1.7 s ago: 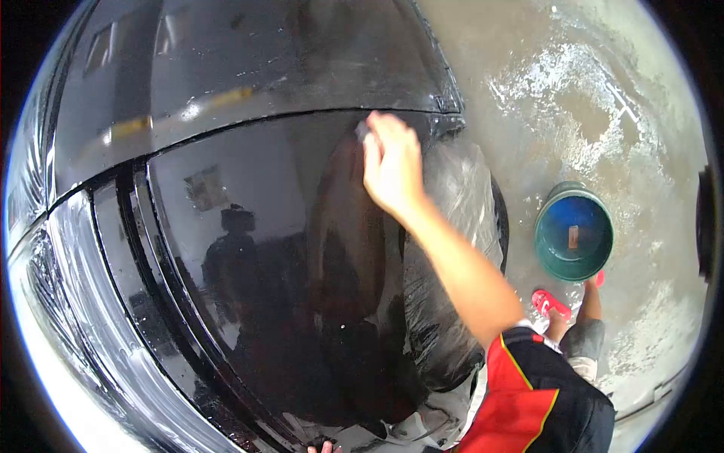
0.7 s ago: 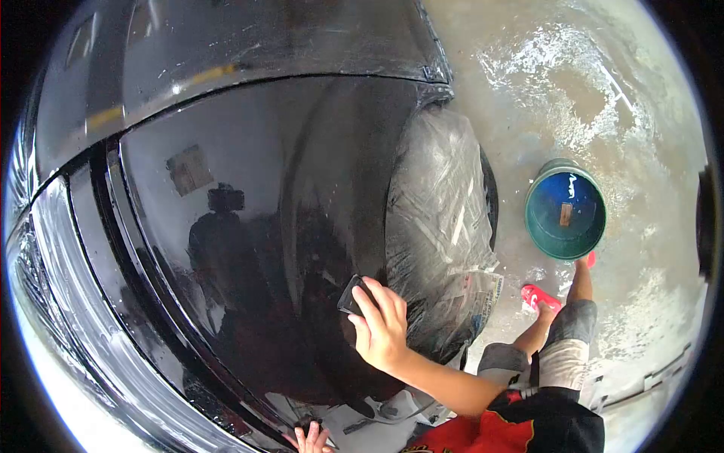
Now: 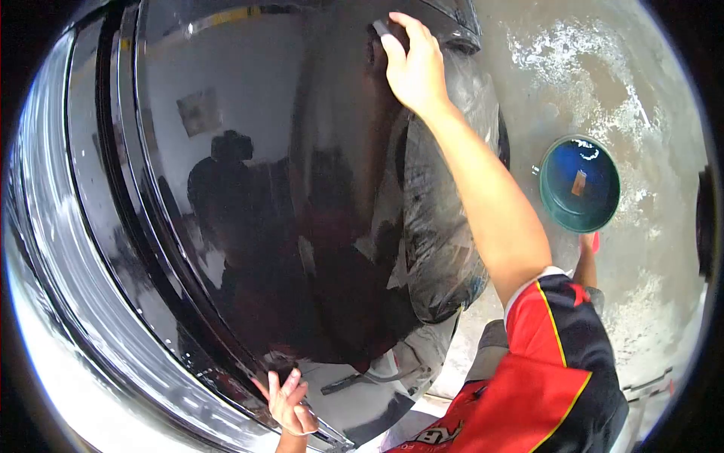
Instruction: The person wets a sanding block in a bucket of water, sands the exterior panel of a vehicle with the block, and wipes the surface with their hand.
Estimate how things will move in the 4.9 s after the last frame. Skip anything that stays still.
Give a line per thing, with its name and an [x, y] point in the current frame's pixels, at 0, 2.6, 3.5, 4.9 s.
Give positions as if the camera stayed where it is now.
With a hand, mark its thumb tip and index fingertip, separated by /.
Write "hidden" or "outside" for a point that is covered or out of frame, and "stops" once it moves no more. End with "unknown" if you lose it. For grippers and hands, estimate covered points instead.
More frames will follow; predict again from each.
black sanding block: [389, 34] [410, 56] [425, 349] [452, 326]
left hand: [295, 402]/[301, 382] [281, 388]/[289, 384] [292, 416]/[303, 389] [279, 411]/[286, 378]
right hand: [385, 49]/[393, 27] [408, 59]/[413, 39] [417, 344]/[422, 334] [452, 327]/[459, 317]

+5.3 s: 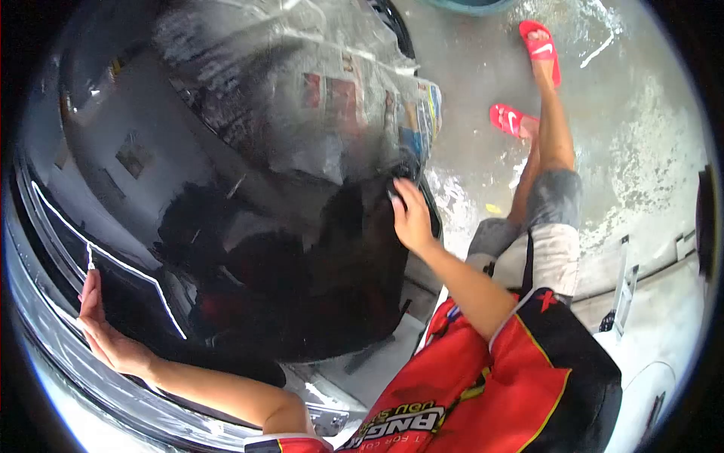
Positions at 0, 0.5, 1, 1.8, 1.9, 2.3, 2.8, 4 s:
black sanding block: [396, 195] [387, 196] [255, 176] outside [118, 16] outside hidden outside
left hand: [81, 318]/[93, 281] [82, 322]/[94, 284] [80, 320]/[100, 299] [91, 319]/[116, 311] [98, 322]/[122, 314] [124, 327]/[130, 306] [130, 305]/[114, 282] unknown
right hand: [398, 201]/[400, 183] [387, 202]/[385, 183] [265, 186]/[247, 164] outside [117, 25]/[117, 11] unknown

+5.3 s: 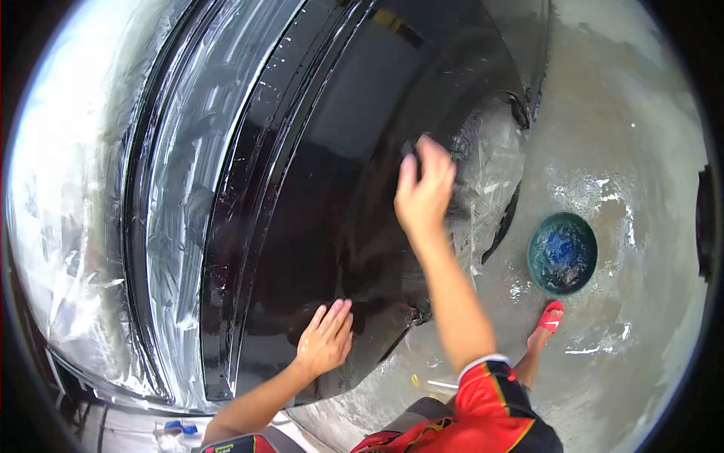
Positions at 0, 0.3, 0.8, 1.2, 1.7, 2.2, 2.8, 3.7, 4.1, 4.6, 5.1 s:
black sanding block: [412, 155] [369, 256] [361, 270] [357, 320] [352, 301] [374, 211] [403, 154] [361, 278] [348, 303] [360, 335] [381, 339]
left hand: [347, 330]/[350, 308] [277, 346]/[280, 329] [271, 351]/[278, 339] [267, 359]/[273, 346] [264, 365]/[272, 355] [265, 368]/[271, 357] [265, 372]/[271, 360] [269, 376]/[275, 363] [267, 374]/[271, 364] [274, 371]/[271, 358] [279, 369]/[271, 355]
right hand: [409, 163]/[421, 142] [358, 264]/[368, 245] [355, 272]/[362, 254] [351, 319]/[354, 305] [348, 302]/[349, 288] [365, 236]/[370, 212] [388, 177]/[398, 149] [354, 277]/[360, 259] [348, 303]/[351, 287] [355, 337]/[357, 326] [375, 344]/[379, 335]

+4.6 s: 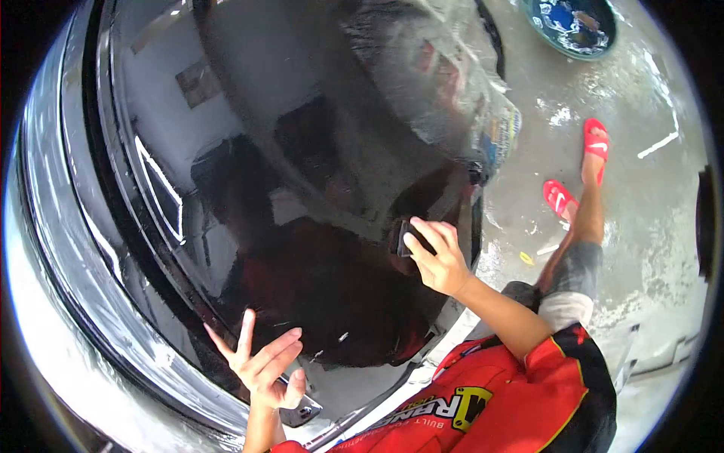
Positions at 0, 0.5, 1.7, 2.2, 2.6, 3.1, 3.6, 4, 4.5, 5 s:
black sanding block: [406, 238] [444, 227] [468, 211] [471, 184] [409, 138] [392, 128] [334, 110] [354, 200] [309, 160] [324, 191]
left hand: [301, 363]/[296, 346] [305, 357]/[294, 341] [298, 357]/[295, 333] [291, 356]/[291, 335] [285, 360]/[285, 339] [287, 359]/[286, 345] [291, 360]/[285, 352] [290, 358]/[292, 351] [293, 354]/[296, 346] [291, 352]/[291, 345]
right hand: [402, 246]/[390, 228] [441, 240]/[436, 223] [465, 210]/[470, 194] [469, 186]/[470, 168] [414, 156]/[409, 131] [401, 152]/[395, 124] [356, 136]/[339, 112] [359, 213]/[342, 192] [333, 183]/[308, 163] [352, 217]/[328, 195]

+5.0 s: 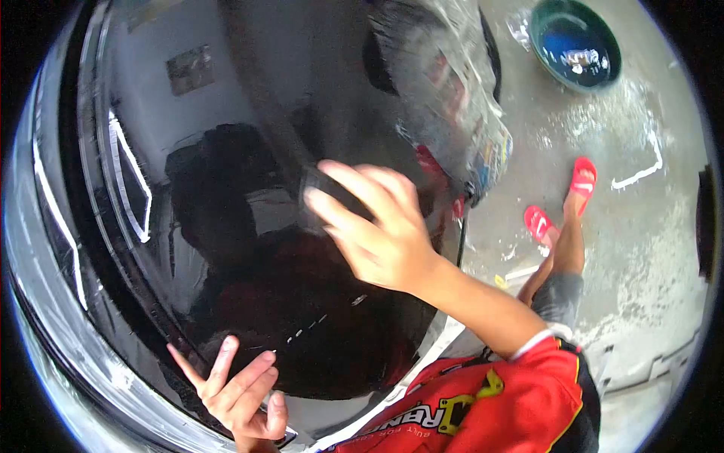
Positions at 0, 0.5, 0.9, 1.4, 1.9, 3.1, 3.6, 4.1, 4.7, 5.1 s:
black sanding block: [325, 199] [391, 241] [456, 234] [463, 197] [466, 202] outside outside outside outside hidden
left hand: [273, 387]/[271, 376] [276, 387]/[263, 376] [276, 391]/[277, 370] [268, 388]/[269, 368] [260, 409]/[264, 390] [260, 411]/[262, 394] [260, 399]/[260, 377] unknown
right hand: [353, 233]/[332, 205] [395, 264]/[394, 241] [455, 235]/[463, 219] [463, 205]/[467, 188] [463, 211]/[465, 191] outside outside unknown

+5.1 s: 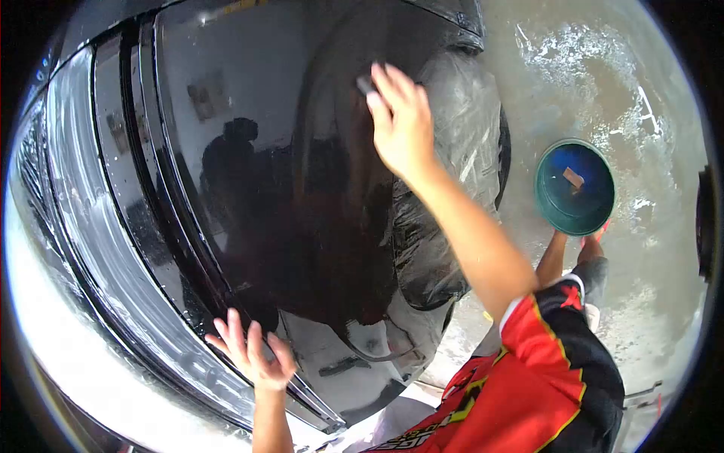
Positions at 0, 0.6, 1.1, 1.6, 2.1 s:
black sanding block: [369, 85] [380, 115] [388, 72] [403, 64] [385, 138]
left hand: [269, 336]/[256, 319] [263, 293]/[237, 267] [269, 312]/[258, 287] [267, 312]/[270, 296] [266, 315]/[272, 299]
right hand: [371, 111]/[374, 82] [384, 124]/[396, 93] [396, 78]/[406, 54] [410, 64]/[417, 43] [387, 141]/[395, 107]

